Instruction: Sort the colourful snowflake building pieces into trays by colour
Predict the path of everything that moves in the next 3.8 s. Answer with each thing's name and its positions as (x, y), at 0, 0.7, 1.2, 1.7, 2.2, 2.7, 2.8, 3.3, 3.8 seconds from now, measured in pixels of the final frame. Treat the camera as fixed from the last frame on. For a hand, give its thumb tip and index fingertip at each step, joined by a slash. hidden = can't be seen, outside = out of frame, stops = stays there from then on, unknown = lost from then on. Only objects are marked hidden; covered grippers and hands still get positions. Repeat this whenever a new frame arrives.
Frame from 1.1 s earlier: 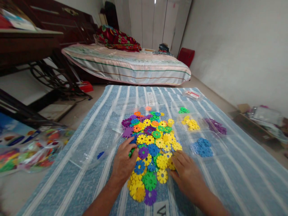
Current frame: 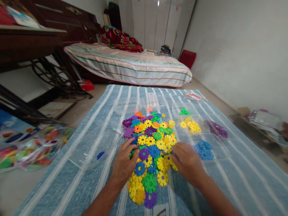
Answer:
yellow snowflake piece: (163, 164) (163, 164) (165, 168) (165, 167) (193, 129) hidden hidden hidden hidden
right hand: (173, 153)/(171, 150) (167, 167)/(163, 164) (166, 170)/(164, 166) (170, 166)/(166, 165) (187, 132)/(186, 130) (169, 168)/(164, 166) (171, 166)/(166, 166) (183, 147)/(181, 145) (165, 169)/(160, 165)

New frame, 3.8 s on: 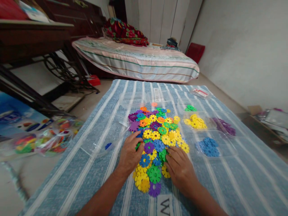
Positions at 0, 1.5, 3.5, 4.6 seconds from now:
green snowflake piece: (163, 155) (185, 108) stops
right hand: (168, 162)/(163, 158) (167, 171)/(165, 165) unknown

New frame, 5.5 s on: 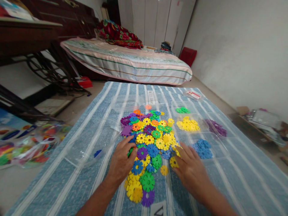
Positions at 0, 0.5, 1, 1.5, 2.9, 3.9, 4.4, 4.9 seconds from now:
purple snowflake piece: (142, 154) (142, 154) (142, 154) (142, 154) (142, 154) (142, 154) (142, 154) (159, 152)
blue snowflake piece: (166, 154) (166, 154) (166, 154) (166, 154) (206, 149) hidden hidden hidden
right hand: (173, 163)/(173, 159) (181, 156)/(178, 160) (166, 166)/(167, 168) (169, 166)/(169, 171) (197, 143)/(197, 141) (172, 151)/(169, 150) (149, 161)/(150, 156) (146, 157)/(147, 157)

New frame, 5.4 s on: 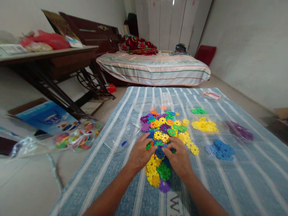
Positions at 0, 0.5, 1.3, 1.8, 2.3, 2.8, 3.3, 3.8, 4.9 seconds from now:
purple snowflake piece: (193, 145) (214, 143) (248, 129) hidden hidden hidden hidden hidden hidden
blue snowflake piece: hidden hidden hidden hidden (171, 152) (184, 148) hidden hidden hidden
yellow snowflake piece: hidden hidden hidden hidden hidden (169, 161) (169, 161) (169, 159) (192, 142)
left hand: (155, 146)/(153, 144) (147, 185)/(148, 155) (157, 164)/(159, 151) (164, 164)/(164, 151) (154, 154)/(156, 145) (152, 152)/(154, 148) (151, 150)/(152, 147) stops
right hand: (165, 148)/(166, 152) (216, 144)/(219, 147) (258, 125)/(261, 129) (185, 156)/(182, 153) (171, 154)/(170, 146) (184, 151)/(184, 143) (198, 148)/(200, 141) (172, 162)/(169, 156) (187, 138)/(186, 139)

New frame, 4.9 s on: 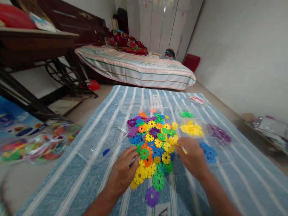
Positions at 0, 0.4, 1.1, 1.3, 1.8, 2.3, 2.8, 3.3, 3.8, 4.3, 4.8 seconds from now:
purple snowflake piece: (152, 197) (152, 197) (152, 197) (152, 197) (152, 197) (152, 197) (152, 197) (151, 197) (219, 131) hidden hidden
yellow snowflake piece: hidden hidden (152, 172) (152, 172) (153, 173) (181, 159) hidden hidden hidden hidden hidden
left hand: (137, 159)/(139, 156) (137, 159)/(139, 157) (137, 159)/(140, 157) (137, 159)/(141, 157) (137, 159)/(140, 157) (138, 160)/(140, 158) (139, 161)/(141, 160) (138, 159)/(139, 156) (137, 159)/(139, 157) (140, 170)/(139, 154) (136, 182)/(137, 162)
right hand: (178, 145)/(177, 146) (172, 152)/(169, 149) (183, 142)/(182, 143) (183, 143)/(183, 140) (152, 175)/(153, 168) (173, 155)/(174, 158) (156, 196)/(154, 183) (154, 195)/(155, 193) (223, 130)/(224, 131) (155, 162)/(153, 157) (152, 158)/(148, 158)

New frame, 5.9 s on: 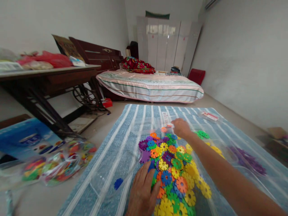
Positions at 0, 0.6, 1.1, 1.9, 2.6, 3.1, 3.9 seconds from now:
orange snowflake piece: (170, 126) (174, 129) (178, 132) stops
yellow snowflake piece: hidden hidden hidden (193, 173) (197, 180) hidden hidden
yellow snowflake piece: hidden hidden (167, 211) (167, 211) (167, 211) (165, 213) (204, 180)
left hand: (155, 182)/(155, 172) (154, 179)/(150, 168) (154, 179)/(152, 168) (155, 179)/(157, 171) (156, 181)/(159, 174) stops
right hand: (173, 126)/(173, 125) (178, 132)/(177, 134) (173, 147)/(174, 148) (188, 166)/(184, 166) (195, 176)/(191, 175) outside/(163, 198) (197, 172)/(194, 174)

